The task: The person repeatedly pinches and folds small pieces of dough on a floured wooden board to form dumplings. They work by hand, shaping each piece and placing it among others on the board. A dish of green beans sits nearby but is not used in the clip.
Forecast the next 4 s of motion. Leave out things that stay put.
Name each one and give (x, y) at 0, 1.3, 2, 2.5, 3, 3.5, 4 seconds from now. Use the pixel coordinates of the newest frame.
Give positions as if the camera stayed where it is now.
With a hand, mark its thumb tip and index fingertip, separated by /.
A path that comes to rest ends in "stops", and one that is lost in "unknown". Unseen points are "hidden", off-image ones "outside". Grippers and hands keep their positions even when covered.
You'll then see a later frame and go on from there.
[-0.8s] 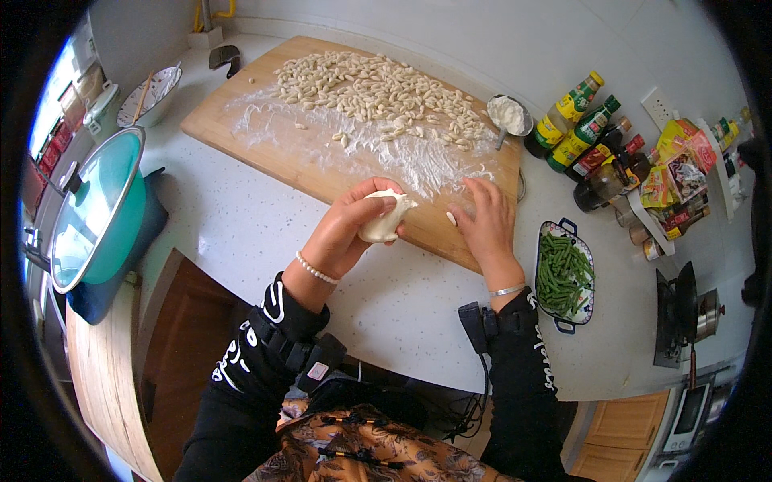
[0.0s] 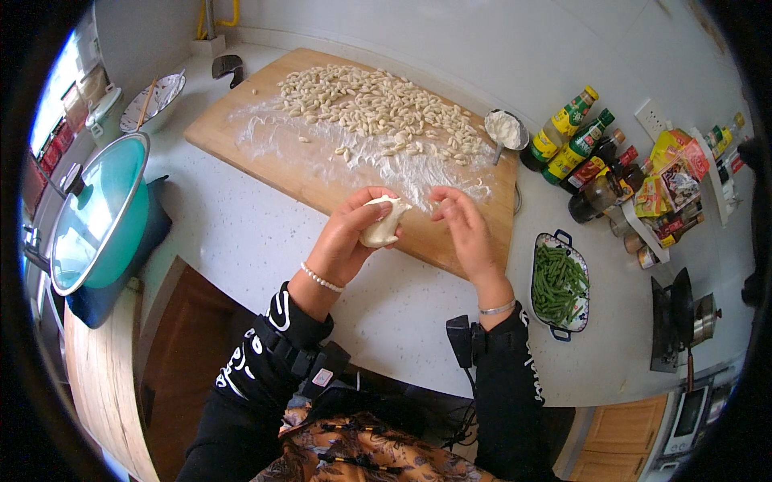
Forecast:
large lump of white dough: (382, 222) (388, 230) (387, 233) (383, 227) (392, 233) (365, 220) (368, 223)
left hand: (385, 203)/(393, 196) (393, 210)/(401, 206) (391, 213)/(400, 209) (386, 208)/(393, 204) (390, 210)/(403, 208) (357, 199)/(369, 194) (361, 201)/(373, 195)
right hand: (443, 205)/(439, 186) (453, 229)/(454, 214) (440, 228)/(458, 190) (455, 224)/(449, 219) (429, 176)/(433, 153) (352, 122)/(351, 109) (393, 118)/(392, 109)

